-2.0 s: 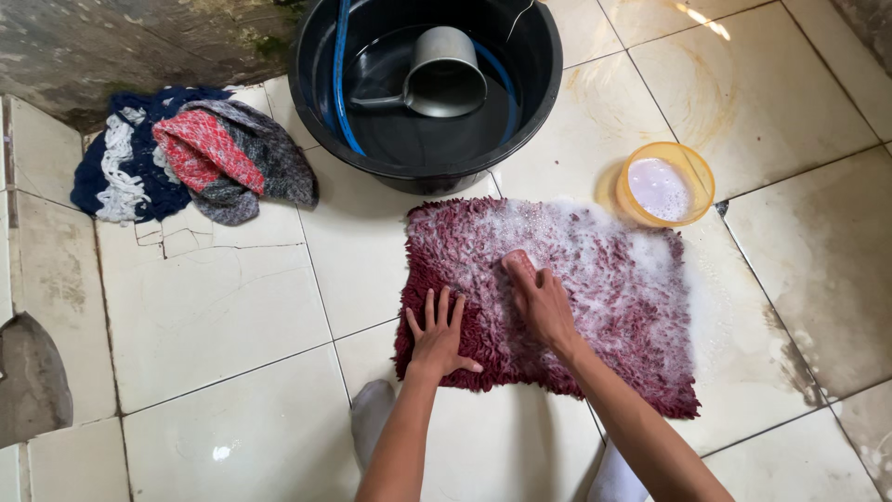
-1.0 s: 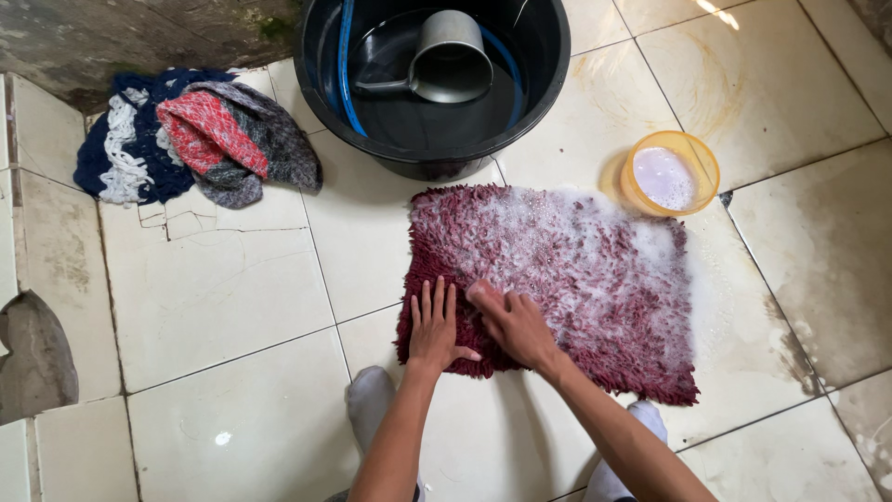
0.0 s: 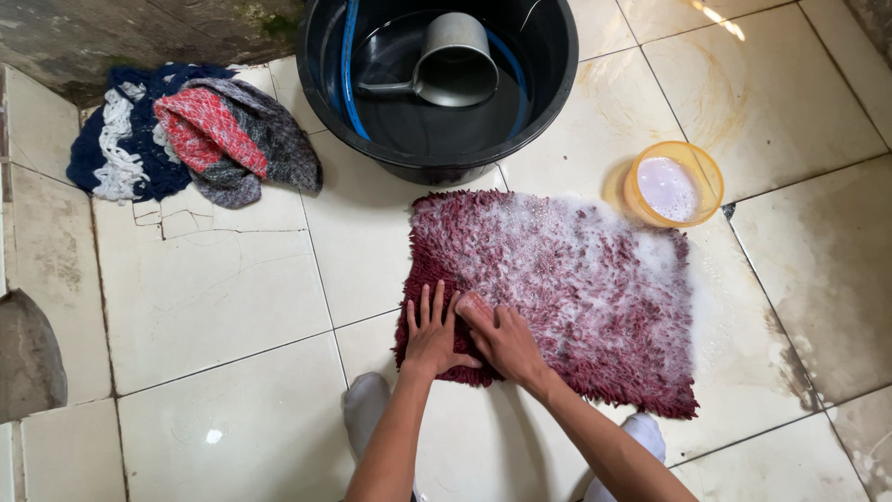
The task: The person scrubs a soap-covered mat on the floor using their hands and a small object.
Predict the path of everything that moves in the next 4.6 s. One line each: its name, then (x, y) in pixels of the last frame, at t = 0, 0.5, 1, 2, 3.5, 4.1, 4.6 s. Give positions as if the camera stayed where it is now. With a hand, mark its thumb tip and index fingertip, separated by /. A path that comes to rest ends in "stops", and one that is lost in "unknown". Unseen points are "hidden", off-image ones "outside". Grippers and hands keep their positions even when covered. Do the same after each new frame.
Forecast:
pink scrub brush: (474, 311) (474, 303) (469, 292) (470, 293) (472, 254) (437, 266) (430, 267)
right hand: (474, 333)/(464, 307) (472, 326)/(464, 298) (469, 316)/(459, 288) (468, 319)/(460, 291) (470, 272)/(464, 249) (437, 289)/(424, 267) (430, 289)/(417, 266)

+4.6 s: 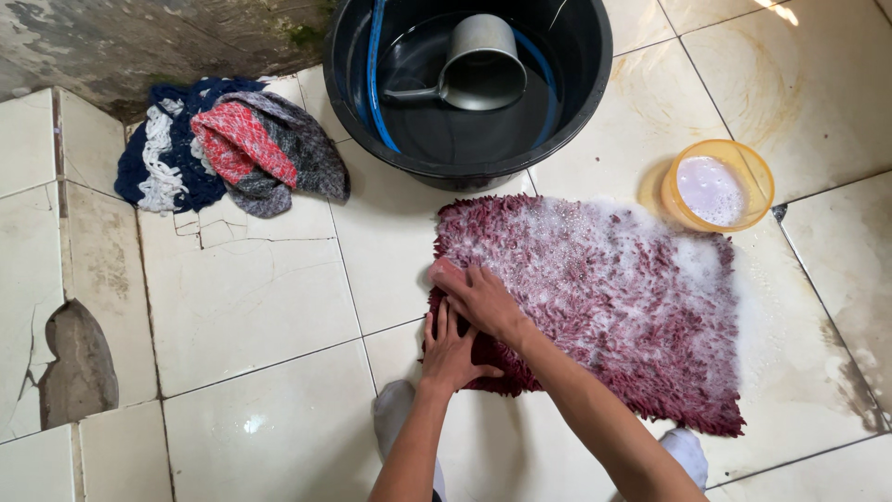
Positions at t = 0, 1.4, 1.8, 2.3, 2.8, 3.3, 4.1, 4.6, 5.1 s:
pink scrub brush: (449, 276) (503, 271) (525, 271) (516, 285) (505, 309) (497, 320) (501, 313) (499, 307) (493, 307)
right hand: (449, 298)/(436, 275) (496, 290)/(492, 264) (520, 289)/(511, 264) (513, 303)/(498, 281) (504, 334)/(489, 311) (497, 346)/(486, 317) (506, 337)/(490, 313) (499, 332)/(487, 307) (496, 334)/(484, 308)

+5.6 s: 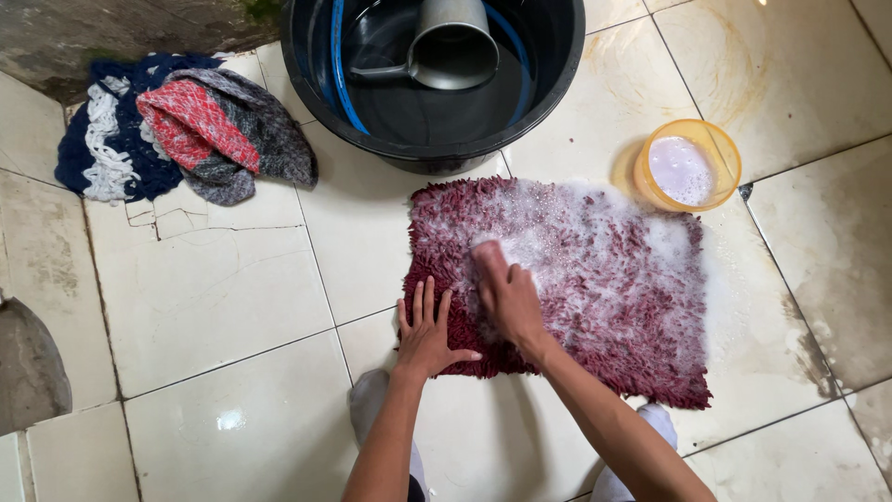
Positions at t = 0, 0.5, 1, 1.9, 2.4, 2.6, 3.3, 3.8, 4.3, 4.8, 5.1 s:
pink scrub brush: (491, 262) (540, 240) (510, 268) (465, 303) (489, 280) (484, 284) (497, 243) (460, 252) (436, 249) (442, 237) (489, 231)
right hand: (485, 284)/(482, 256) (529, 260)/(528, 228) (510, 292)/(495, 265) (469, 332)/(456, 302) (486, 307)/(478, 276) (486, 309)/(471, 281) (496, 262)/(483, 236) (463, 276)/(450, 253) (439, 273)/(424, 248) (440, 256)/(430, 232) (486, 248)/(475, 226)

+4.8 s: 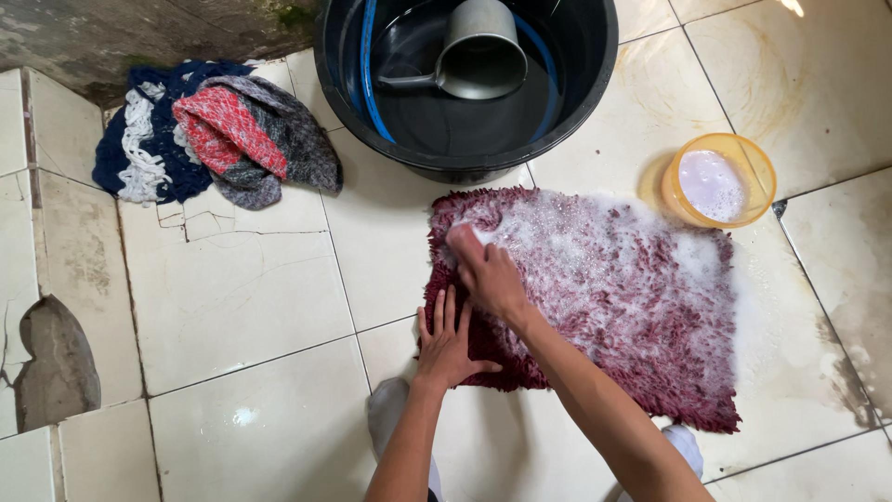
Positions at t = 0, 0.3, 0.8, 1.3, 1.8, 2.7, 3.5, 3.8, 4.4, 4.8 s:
pink scrub brush: (466, 245) (513, 241) (493, 287) (494, 304) (522, 284) (537, 266) (524, 241) (501, 267) (500, 234) (534, 216)
right hand: (463, 265)/(453, 239) (509, 258)/(499, 235) (494, 307)/(482, 282) (495, 329)/(485, 297) (515, 307)/(514, 274) (528, 285)/(521, 255) (517, 245)/(511, 251) (501, 289)/(485, 265) (490, 243)/(491, 239) (523, 234)/(515, 211)

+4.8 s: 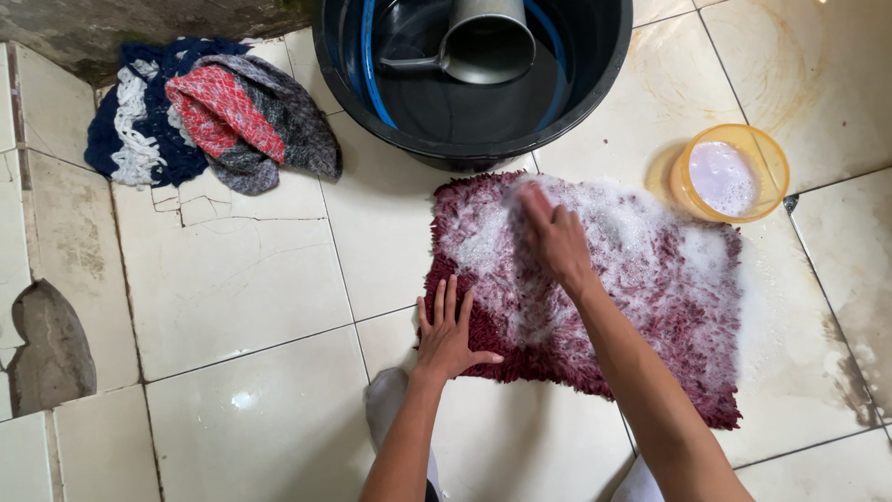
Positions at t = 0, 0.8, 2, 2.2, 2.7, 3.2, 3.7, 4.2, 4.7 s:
pink scrub brush: (535, 205) (601, 233) (493, 290) (526, 268) (482, 291) (537, 251) (537, 227) (515, 231) (520, 255)
right hand: (524, 224)/(516, 200) (585, 252)/(587, 228) (491, 313)/(483, 285) (522, 286)/(511, 265) (481, 314)/(470, 288) (527, 267)/(524, 244) (531, 243)/(527, 217) (513, 248)/(505, 226) (523, 282)/(507, 260)

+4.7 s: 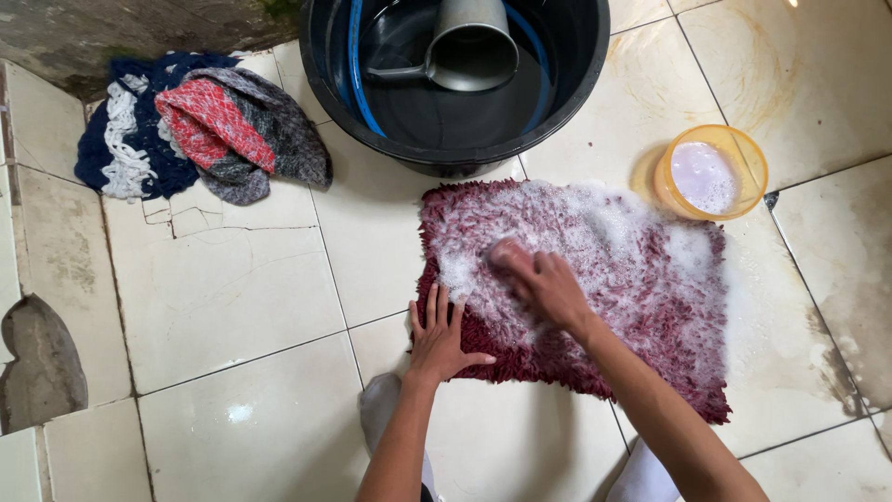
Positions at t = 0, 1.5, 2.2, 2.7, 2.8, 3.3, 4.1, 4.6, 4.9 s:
pink scrub brush: (511, 259) (601, 293) (603, 295) (552, 310) (582, 291) (522, 321) (565, 268) (549, 269) (506, 295)
left hand: (494, 364)/(457, 296) (498, 358)/(465, 297) (510, 355)/(483, 296) (507, 362)/(476, 298) (507, 370)/(477, 298) (509, 376)/(472, 294) (503, 350)/(478, 297) (508, 363)/(474, 303) (506, 365)/(473, 299)
right hand: (515, 286)/(499, 265) (591, 315)/(596, 288) (591, 318)/(594, 293) (551, 330)/(543, 307) (570, 310)/(571, 286) (519, 342)/(511, 320) (551, 290)/(550, 262) (540, 290)/(532, 266) (502, 316)/(494, 290)

